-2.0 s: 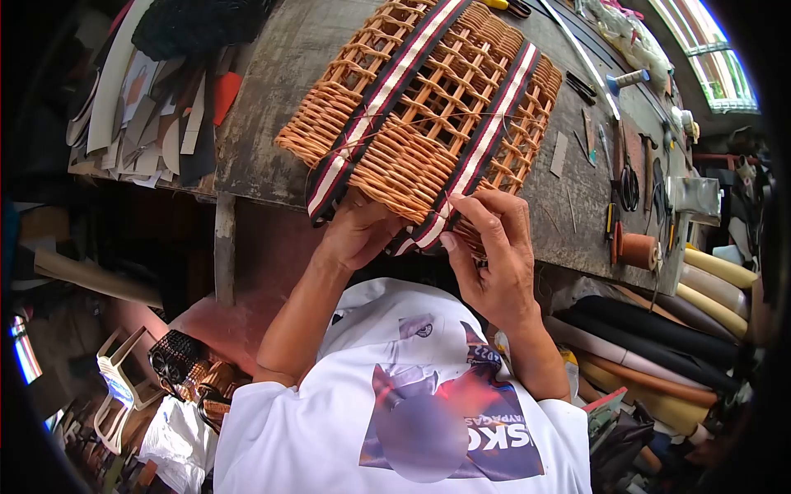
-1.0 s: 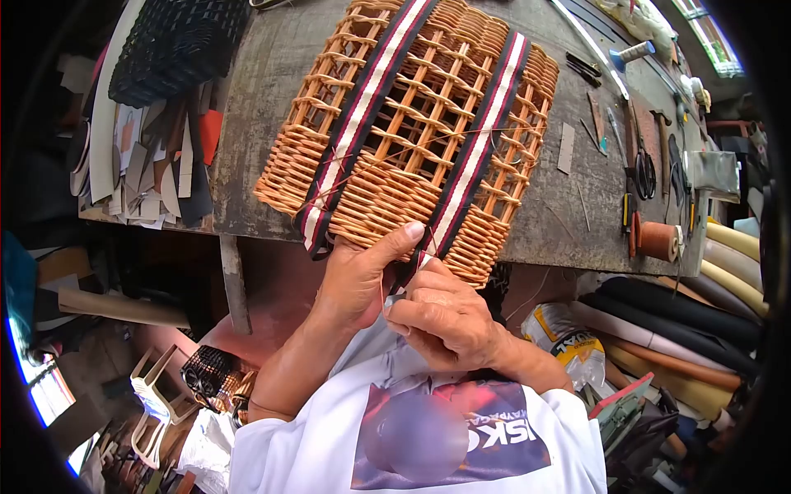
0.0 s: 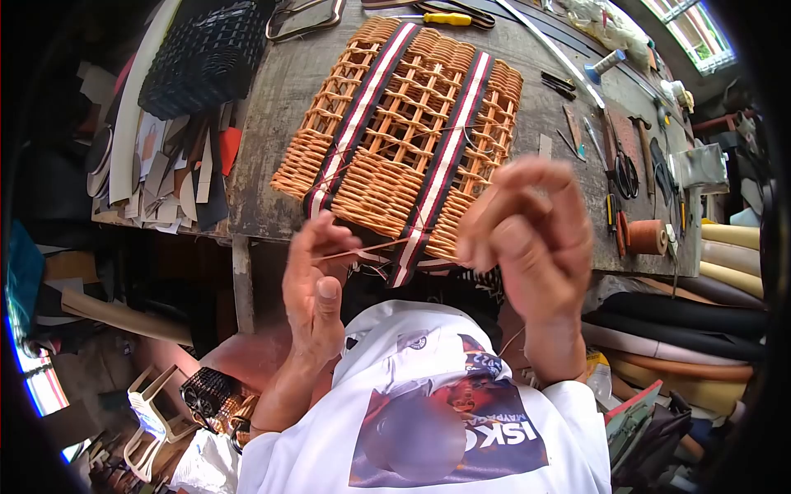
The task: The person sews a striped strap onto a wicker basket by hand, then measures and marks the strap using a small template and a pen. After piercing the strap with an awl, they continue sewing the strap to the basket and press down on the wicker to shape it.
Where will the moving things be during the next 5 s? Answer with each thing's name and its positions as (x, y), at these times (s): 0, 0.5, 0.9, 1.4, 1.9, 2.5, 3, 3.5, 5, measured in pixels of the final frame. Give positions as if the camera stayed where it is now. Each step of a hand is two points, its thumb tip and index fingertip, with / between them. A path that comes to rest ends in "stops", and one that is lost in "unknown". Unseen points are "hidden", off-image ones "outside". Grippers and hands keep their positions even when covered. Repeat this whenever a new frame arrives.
brown sewing thread: (377, 247) (560, 69) (460, 131) (469, 138) (456, 128) (486, 140) (456, 146) (438, 169) (435, 169)
left hand: (323, 283)/(333, 218) (431, 215)/(434, 199) (406, 185)/(406, 178) (401, 183)/(405, 173) (392, 179)/(396, 166) (364, 168)/(371, 156) (343, 161)/(352, 151) (352, 146)/(360, 139) (353, 146)/(361, 139)
right hand: (504, 231)/(497, 167) (620, 64)/(597, 40) (574, 225)/(576, 218) (594, 279)/(597, 276) (566, 273)/(575, 271) (546, 188)/(548, 166) (490, 151)/(491, 140) (468, 228)/(475, 215) (464, 236)/(464, 215)

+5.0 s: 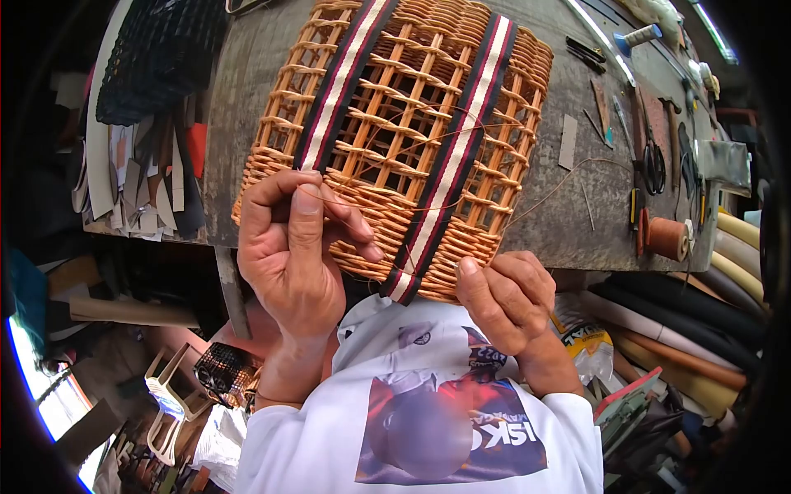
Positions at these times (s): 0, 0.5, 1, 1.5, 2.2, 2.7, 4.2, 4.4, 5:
wicker basket with striped straps: (402, 133) (402, 133) (402, 133) (402, 133) (402, 133) (402, 133) (418, 109) (423, 112) (420, 120)
brown sewing thread: (426, 207) (429, 207) (426, 210) (417, 210) (417, 217) (410, 223) (481, 165) (489, 165) (485, 202)
left hand: (300, 197)/(315, 178) (301, 191)/(314, 176) (306, 194)/(316, 176) (307, 199)/(315, 178) (301, 204)/(309, 185) (301, 205)/(309, 190) (442, 158)/(447, 153) (435, 156)/(441, 151) (433, 157)/(440, 152)
right hand: (464, 277)/(466, 261) (464, 279)/(465, 260) (467, 272)/(452, 271) (466, 281)/(449, 260) (464, 303)/(451, 283) (444, 277)/(445, 257) (480, 254)/(476, 206) (513, 248)/(473, 193) (512, 245)/(476, 195)

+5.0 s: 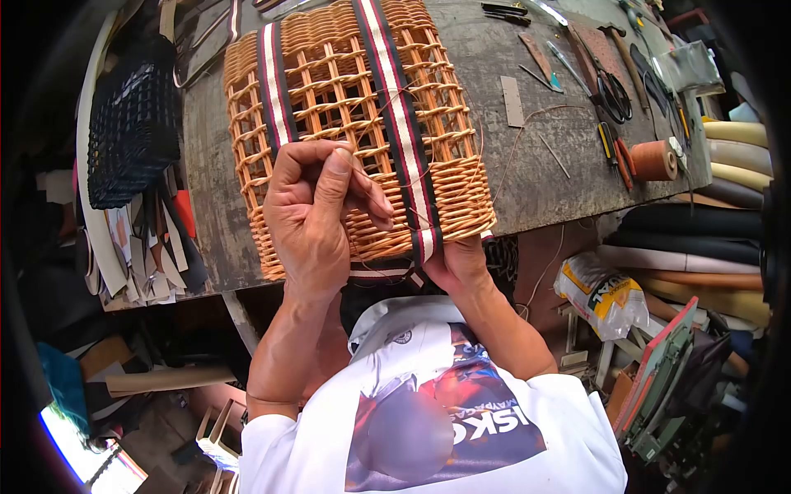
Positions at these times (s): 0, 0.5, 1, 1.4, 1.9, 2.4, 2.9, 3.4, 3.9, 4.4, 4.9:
wicker basket with striped straps: (351, 130) (353, 143) (362, 145) stops
brown sewing thread: (414, 179) (412, 191) (474, 264) (479, 262) (429, 214) (497, 267) (500, 276) (497, 278) (435, 238) (465, 261) (506, 295)
left hand: (333, 156)/(342, 150) (335, 158)/(345, 152) (334, 160)/(343, 153) (334, 170)/(341, 157) (328, 166)/(337, 159) (334, 190)/(332, 172) (352, 204)/(349, 186) (381, 207)/(378, 193) (342, 275)/(335, 258) (338, 194)/(341, 177) (364, 190)/(353, 160)
right hand: (463, 212)/(423, 179) (428, 201)/(412, 176) (495, 284)/(499, 283) (512, 287)/(509, 271) (459, 245)/(449, 229) (531, 310)/(525, 287) (534, 325)/(531, 314) (548, 355)/(553, 346) (450, 256)/(445, 240) (501, 294)/(493, 273) (544, 335)/(542, 322)

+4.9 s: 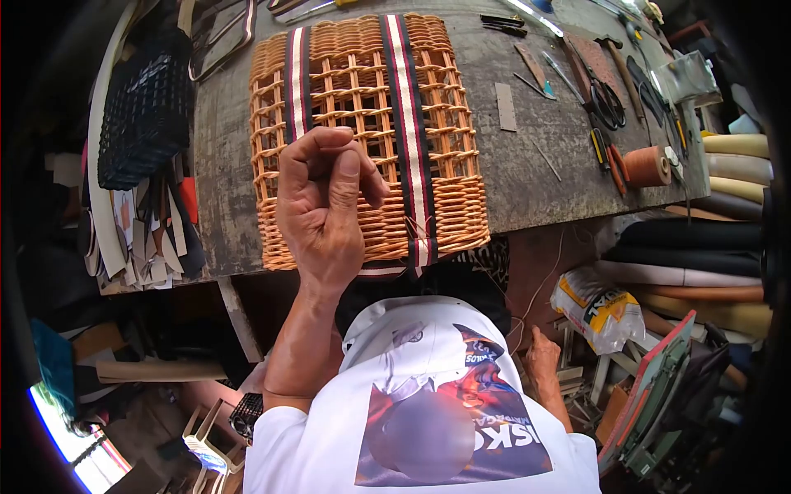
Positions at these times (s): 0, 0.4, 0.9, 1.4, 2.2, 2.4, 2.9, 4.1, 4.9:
wicker basket with striped straps: (367, 136) (367, 136) (368, 138) (364, 141) (364, 146) (363, 142) (357, 134) (322, 148) (334, 150)
left hand: (353, 161)/(345, 135) (331, 168)/(321, 141) (377, 262)/(384, 246) (393, 233)/(412, 202) (407, 254)/(407, 216) (423, 242)/(417, 206) (426, 234)/(417, 199) (272, 210)/(295, 189) (279, 216)/(267, 193)
right hand: (536, 341)/(534, 328) (534, 361)/(533, 352) (530, 265)/(529, 245) (462, 185)/(448, 168) (465, 170)/(458, 124) (461, 167)/(458, 122) (463, 175)/(462, 134) (332, 281)/(327, 232) (484, 290)/(484, 270)

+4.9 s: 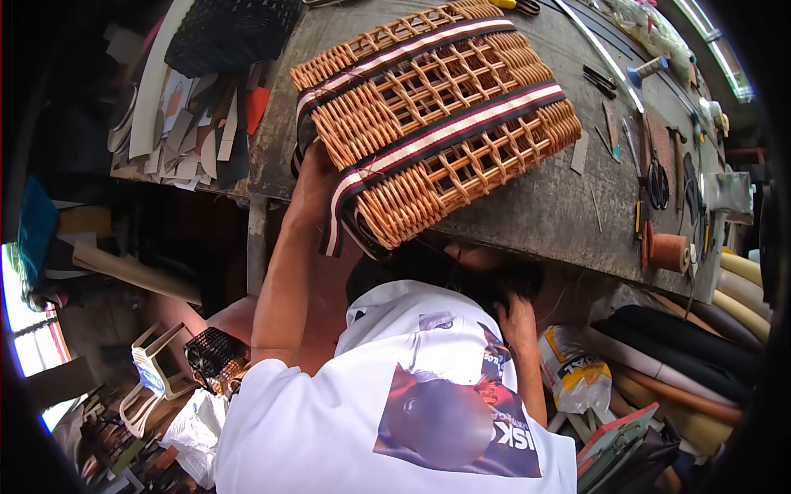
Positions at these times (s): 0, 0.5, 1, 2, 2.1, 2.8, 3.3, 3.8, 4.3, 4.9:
small gray rectangular template: (580, 152) (580, 152) (582, 152) (516, 206) (461, 129) (390, 133) (390, 133) (392, 136) stops
clear plastic pen: (632, 146) (632, 146) (632, 146) (632, 146) (632, 146) (683, 141) (686, 177) (632, 154) (501, 140) (482, 134)
left hand: (361, 156)/(355, 131) (333, 163)/(342, 145) (265, 185)/(271, 160) (499, 216)/(521, 199) (408, 127)/(434, 115) (355, 139)/(356, 127) (353, 142)/(355, 126) (356, 144)/(356, 130) stops
right hand: (500, 305)/(506, 287) (522, 307)/(526, 297) (586, 161)/(594, 127) (576, 191)/(600, 164) (625, 144)/(633, 136) (667, 150)/(665, 149) (678, 173)/(678, 162) (623, 156)/(613, 142) (441, 145)/(440, 137) (405, 151)/(401, 135)

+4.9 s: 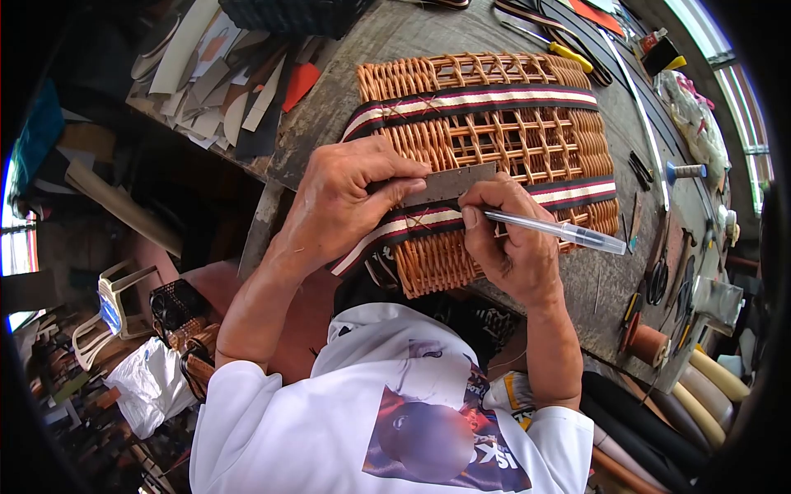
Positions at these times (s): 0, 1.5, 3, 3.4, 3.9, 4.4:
small gray rectangular template: (450, 184) (447, 184) (438, 165) stops
clear plastic pen: (550, 230) (528, 178) (560, 201) (552, 203) (527, 206) (537, 199)
left hand: (415, 189)/(424, 169) (410, 189)/(418, 169) (403, 172)/(405, 153) stops
right hand: (466, 213)/(472, 199) (450, 197)/(468, 192) (469, 196)/(477, 198) (460, 196)/(469, 195) (440, 195)/(452, 192) (460, 212)/(466, 200)

